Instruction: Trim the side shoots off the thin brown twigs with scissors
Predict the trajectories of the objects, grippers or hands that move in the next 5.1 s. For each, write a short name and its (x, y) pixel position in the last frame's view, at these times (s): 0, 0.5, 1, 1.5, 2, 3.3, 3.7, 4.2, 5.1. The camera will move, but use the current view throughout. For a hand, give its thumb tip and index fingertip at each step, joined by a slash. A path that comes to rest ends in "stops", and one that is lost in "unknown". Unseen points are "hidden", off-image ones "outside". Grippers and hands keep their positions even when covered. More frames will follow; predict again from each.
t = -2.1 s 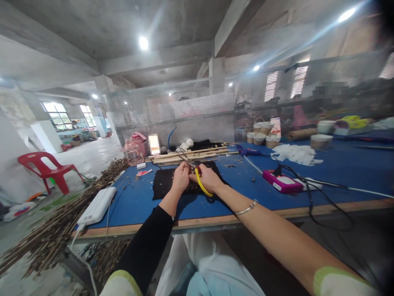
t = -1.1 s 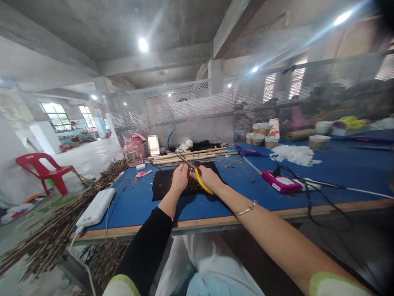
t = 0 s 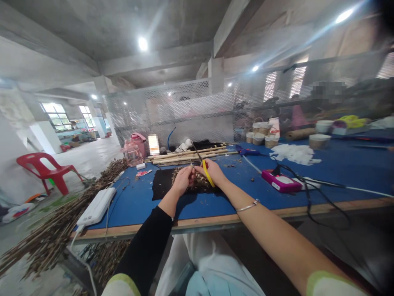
scissors with red and yellow handles: (204, 164) (207, 160) (206, 158) (198, 165) (194, 168) (194, 169) (195, 171) (203, 164) (203, 162)
left hand: (193, 165)/(193, 173) (198, 169)/(199, 177) (198, 171)/(198, 179) (187, 165)/(190, 168) (186, 166)/(189, 166) (188, 166)/(191, 168) (188, 167)/(190, 173) (192, 168)/(194, 175) (198, 174)/(200, 177)
right hand: (196, 168)/(201, 168) (197, 168)/(201, 166) (196, 166)/(200, 164) (192, 171)/(198, 172) (190, 179)/(192, 171) (189, 179)/(197, 172) (190, 178)/(198, 176) (195, 167)/(200, 171) (198, 168)/(199, 171)

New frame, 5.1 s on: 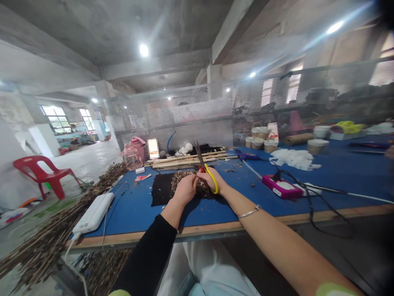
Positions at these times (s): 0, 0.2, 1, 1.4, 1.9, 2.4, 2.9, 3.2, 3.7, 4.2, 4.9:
scissors with red and yellow handles: (204, 167) (204, 168) (195, 175) (194, 175) (194, 176) (195, 175) (196, 174) (199, 172) (202, 164) (198, 170) (204, 165)
left hand: (198, 179)/(200, 182) (198, 179)/(200, 183) (187, 171)/(191, 173) (186, 171)/(190, 174) (184, 171)/(188, 174) (188, 173)/(192, 175) (187, 171)/(190, 176) (188, 173)/(187, 179) (196, 178)/(193, 184) (196, 180)/(194, 184) (198, 173)/(198, 178)
right hand: (198, 173)/(199, 176) (197, 173)/(200, 176) (190, 187)/(196, 178) (189, 185)/(197, 180) (190, 186)/(198, 177) (198, 182)/(200, 175) (200, 178)/(201, 177) (202, 175)/(207, 171) (208, 168)/(207, 164) (194, 177)/(197, 174) (197, 175)/(199, 171)

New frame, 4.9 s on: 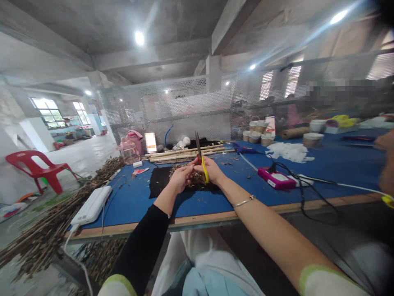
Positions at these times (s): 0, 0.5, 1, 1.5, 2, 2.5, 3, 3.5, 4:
scissors with red and yellow handles: (201, 157) (203, 155) (202, 157) (202, 158) (202, 158) (203, 157) (194, 164) (193, 167) (193, 168)
left hand: (195, 166)/(196, 171) (183, 160)/(183, 164) (180, 163)/(179, 163) (194, 170)/(193, 168) (195, 168)/(196, 171) (195, 167)/(195, 170) (185, 160)/(186, 162) (182, 164)/(184, 161) (182, 164)/(184, 161)
right hand: (194, 167)/(196, 164) (196, 162)/(199, 162) (194, 162)/(199, 164) (193, 166)/(199, 163) (195, 167)/(199, 162) (194, 166)/(197, 164) (189, 173)/(194, 169) (188, 179)/(192, 171) (188, 177)/(193, 172)

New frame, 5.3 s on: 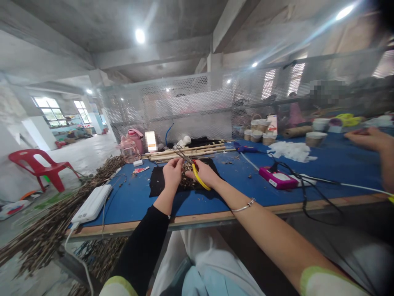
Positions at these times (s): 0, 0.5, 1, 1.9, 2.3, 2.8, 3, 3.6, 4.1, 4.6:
scissors with red and yellow handles: (193, 165) (202, 156) (206, 156) (201, 178) (200, 178) (195, 177) (193, 174) (193, 172) (192, 172) (190, 169)
left hand: (183, 160)/(184, 160) (193, 169)/(195, 168) (195, 166)/(196, 163) (176, 155)/(179, 154) (174, 155)/(179, 154) (176, 155)/(180, 155) (177, 155)/(184, 156) (182, 157)/(187, 157) stops
right hand: (187, 173)/(191, 166) (194, 165)/(197, 162) (194, 163)/(198, 162) (201, 168)/(198, 192) (199, 169)/(197, 193) (195, 167)/(193, 189) (193, 164)/(190, 186) (195, 164)/(191, 183) (194, 165)/(192, 184) (190, 166)/(194, 182)

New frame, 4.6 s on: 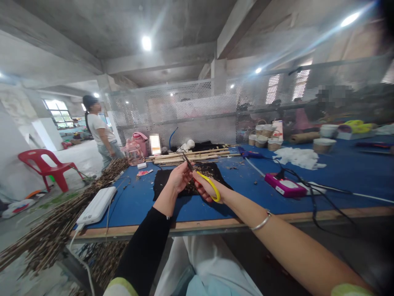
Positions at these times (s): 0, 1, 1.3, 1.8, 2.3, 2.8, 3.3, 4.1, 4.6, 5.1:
scissors with red and yellow handles: (195, 173) (200, 158) (193, 169) (194, 170) (194, 172) (194, 172) (195, 171) (194, 172) (199, 167) (220, 156)
left hand: (187, 162)/(191, 162) (185, 162)/(185, 165) (187, 165)/(188, 166) (186, 169)/(188, 170) (184, 169)/(188, 172) (185, 169)/(187, 174) (185, 170)/(189, 174) (186, 171)/(187, 177) (185, 170)/(187, 171) (176, 168)/(177, 169)
right hand: (195, 170)/(199, 187) (192, 161)/(199, 168) (189, 180)/(197, 172) (189, 180)/(198, 171) (189, 181)/(200, 173) (190, 181)/(200, 175) (191, 182)/(200, 173) (190, 182)/(200, 173) (195, 173)/(203, 170) (214, 156)/(216, 159)

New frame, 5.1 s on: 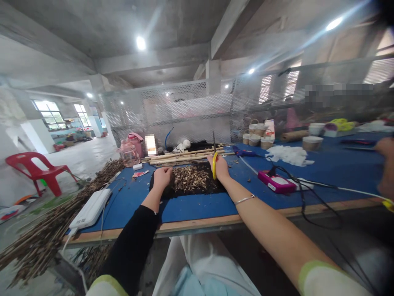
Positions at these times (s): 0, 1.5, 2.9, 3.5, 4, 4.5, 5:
scissors with red and yellow handles: (215, 155) (223, 164) (207, 146) (210, 150) (200, 156) (224, 147) (210, 155)
thin brown twig: hidden (184, 159) (189, 155) (191, 152) (189, 151) (196, 155) (194, 152)
left hand: (171, 168)/(173, 169) (182, 154)/(182, 158) (178, 159)/(181, 155) (178, 151)/(180, 151) (186, 144)/(187, 140) (183, 160)/(186, 160) (185, 149)/(187, 147)
right hand: (209, 156)/(211, 158) (214, 165)/(218, 166) (200, 155)/(205, 155) (199, 155)/(204, 157) (188, 159)/(192, 162) (210, 148)/(213, 152) (200, 155)/(203, 161)

